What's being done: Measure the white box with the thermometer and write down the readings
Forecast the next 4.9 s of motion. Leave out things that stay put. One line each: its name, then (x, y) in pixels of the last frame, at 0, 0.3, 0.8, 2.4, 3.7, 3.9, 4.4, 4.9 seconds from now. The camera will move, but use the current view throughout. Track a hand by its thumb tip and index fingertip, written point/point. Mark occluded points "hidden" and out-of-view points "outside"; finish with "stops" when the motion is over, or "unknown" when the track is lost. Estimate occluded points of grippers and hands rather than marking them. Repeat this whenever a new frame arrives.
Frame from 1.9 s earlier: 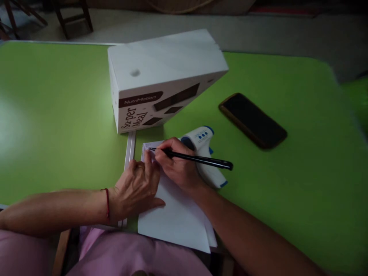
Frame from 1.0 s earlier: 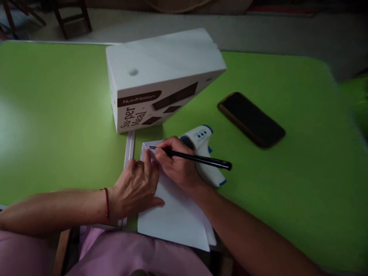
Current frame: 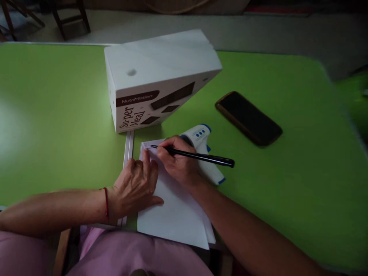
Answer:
white Su-per Meal box: (157, 82) (157, 82) (157, 82) (148, 86) (167, 106) stops
black pen: (194, 155) (195, 154) (194, 155) (121, 164) stops
white and blue infrared thermometer: (202, 150) (202, 150) (202, 150) (198, 148) (193, 167) (196, 165) (196, 166) (202, 166)
left hand: (160, 200)/(151, 160) (160, 199)/(151, 160) (160, 201)/(152, 160) (133, 127)/(110, 96) (146, 133)/(136, 120) stops
right hand: (159, 147)/(161, 151) (160, 147)/(161, 151) (159, 146)/(160, 150) (190, 156)/(203, 148) (171, 176)/(166, 173) (172, 172)/(171, 175) (173, 173)/(173, 177) (174, 172)/(180, 177)

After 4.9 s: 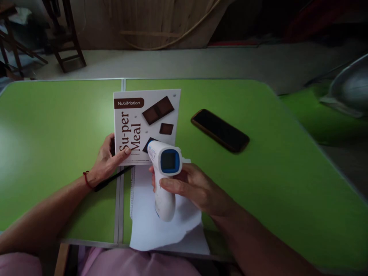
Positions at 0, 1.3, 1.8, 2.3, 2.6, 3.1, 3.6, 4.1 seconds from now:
white Su-per Meal box: (145, 126) (120, 111) stops
black pen: (113, 178) (130, 160) (128, 158) (148, 183) (192, 159) (179, 151) (181, 155) (185, 157)
white and blue infrared thermometer: (166, 172) (186, 153) (214, 150) stops
white paper sheets: (168, 211) (168, 211) (168, 211) (168, 211) (167, 197) (168, 202) (179, 204) (179, 204)
left hand: (131, 149)/(124, 140) (130, 160)/(123, 152) (122, 165)/(117, 170) (152, 173)/(142, 184) (173, 240)/(181, 197) (169, 240)/(171, 191) (163, 223)/(156, 170) (161, 204)/(152, 171)
right hand: (155, 181)/(164, 186) (182, 161)/(192, 167) (181, 158)/(196, 157) (152, 171)/(146, 170) (170, 149)/(167, 149) (149, 151)/(150, 148) (151, 153)/(152, 152) (160, 146)/(161, 145)

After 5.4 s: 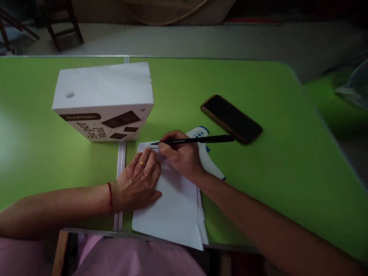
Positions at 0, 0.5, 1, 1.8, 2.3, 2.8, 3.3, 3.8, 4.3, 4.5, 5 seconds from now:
black pen: (193, 140) (192, 149) (190, 148) (189, 148) (195, 146) (191, 147) (190, 146) (190, 146) (191, 146) stops
left hand: (160, 192)/(157, 161) (166, 195)/(161, 162) stops

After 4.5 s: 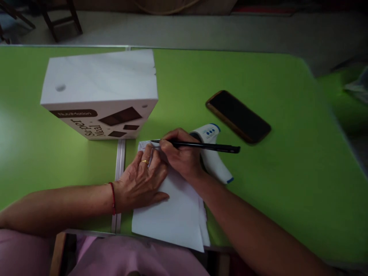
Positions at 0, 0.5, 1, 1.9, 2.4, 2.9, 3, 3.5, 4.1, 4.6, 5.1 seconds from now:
black pen: (196, 145) (197, 145) (195, 145) (196, 144) (200, 144) (197, 144) (198, 144) (196, 144) (198, 144) (197, 144) (208, 161)
right hand: (162, 140)/(164, 146) (164, 139)/(165, 145) (162, 139)/(164, 145) (163, 139)/(165, 144) (166, 138)/(167, 144) (165, 139)/(166, 145) (164, 139)/(166, 145) (164, 139)/(165, 144) (166, 138)/(166, 144) (165, 139)/(166, 145) (177, 139)/(169, 135)

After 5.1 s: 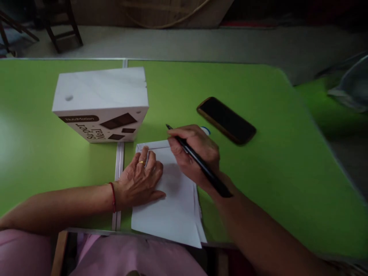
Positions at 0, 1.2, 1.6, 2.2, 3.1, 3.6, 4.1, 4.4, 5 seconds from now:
white Su-per Meal box: (103, 106) hidden (112, 113) (111, 116) (119, 122) (121, 123) (124, 123) (122, 122) (111, 111)
black pen: (198, 159) hidden hidden (116, 168) stops
white and blue infrared thermometer: (205, 132) (185, 162) (262, 132) (190, 171) (143, 171) (147, 174) (148, 175) (148, 173) (155, 164)
right hand: (170, 140)/(164, 137) (170, 174)/(170, 174) (226, 159)/(195, 134) (185, 169)/(169, 169) (138, 188)/(137, 184) (140, 187)/(141, 187) (140, 188)/(143, 189) (140, 185)/(140, 186) (151, 181)/(149, 172)

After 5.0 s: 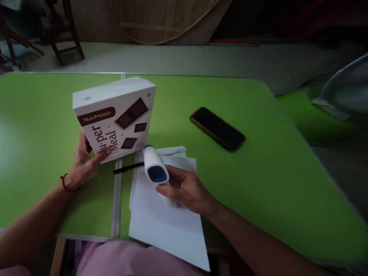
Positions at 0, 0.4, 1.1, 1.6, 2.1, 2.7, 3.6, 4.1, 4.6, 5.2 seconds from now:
white Su-per Meal box: (116, 121) (113, 114) stops
black pen: (133, 166) (140, 163) (141, 164) (181, 141) (193, 151) (187, 153) (191, 151) stops
white and blue infrared thermometer: (157, 170) (191, 158) (194, 154) stops
white paper sheets: (167, 205) (167, 205) (171, 196) (171, 196) (172, 199) stops
left hand: (113, 150)/(101, 135) (135, 184)/(129, 155) (161, 238)/(172, 191) (166, 211)/(162, 175) (165, 211)/(159, 169) stops
right hand: (154, 187)/(151, 178) (180, 164)/(186, 159) (174, 155)/(172, 150) (168, 152)/(168, 153) (160, 149)/(162, 150) (157, 149)/(160, 154) (160, 149)/(162, 153) stops

